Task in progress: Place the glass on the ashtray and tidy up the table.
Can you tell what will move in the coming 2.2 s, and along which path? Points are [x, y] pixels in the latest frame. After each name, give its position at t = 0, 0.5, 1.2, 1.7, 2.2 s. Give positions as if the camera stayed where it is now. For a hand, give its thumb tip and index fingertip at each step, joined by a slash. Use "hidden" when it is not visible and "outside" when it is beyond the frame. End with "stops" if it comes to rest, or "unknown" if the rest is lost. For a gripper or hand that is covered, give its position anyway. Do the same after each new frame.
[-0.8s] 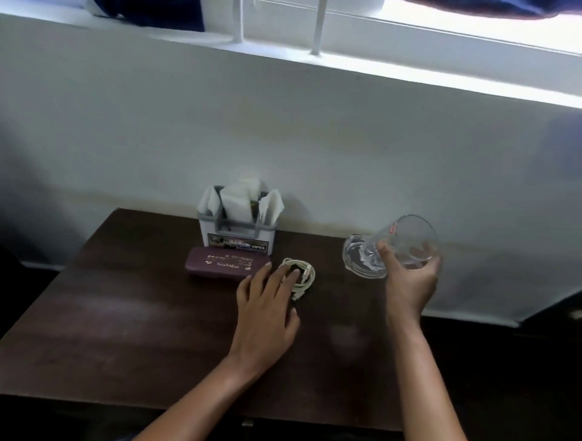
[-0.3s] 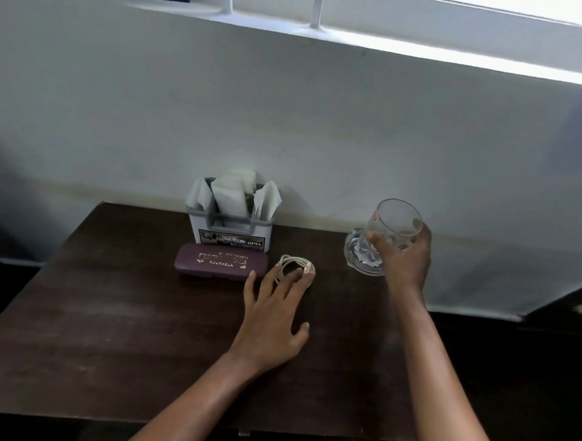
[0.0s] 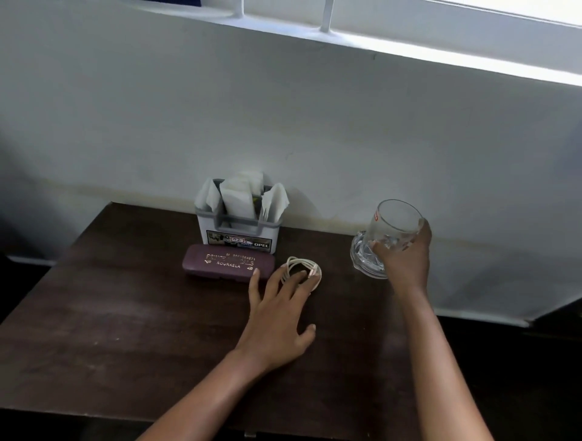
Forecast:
clear drinking glass: [391, 232] [390, 234] [318, 218] stops
glass ashtray: [371, 256] [376, 256] [310, 243] stops
coiled white cable: [301, 275] [301, 284] stops
left hand: [318, 318]/[318, 265] [313, 313]/[316, 274] [282, 281]/[279, 260] [239, 262]/[234, 241] [237, 299]/[238, 255]
right hand: [370, 243]/[417, 219] [395, 264]/[395, 275] [324, 253]/[322, 249] [339, 266]/[338, 261] [287, 306]/[316, 269]

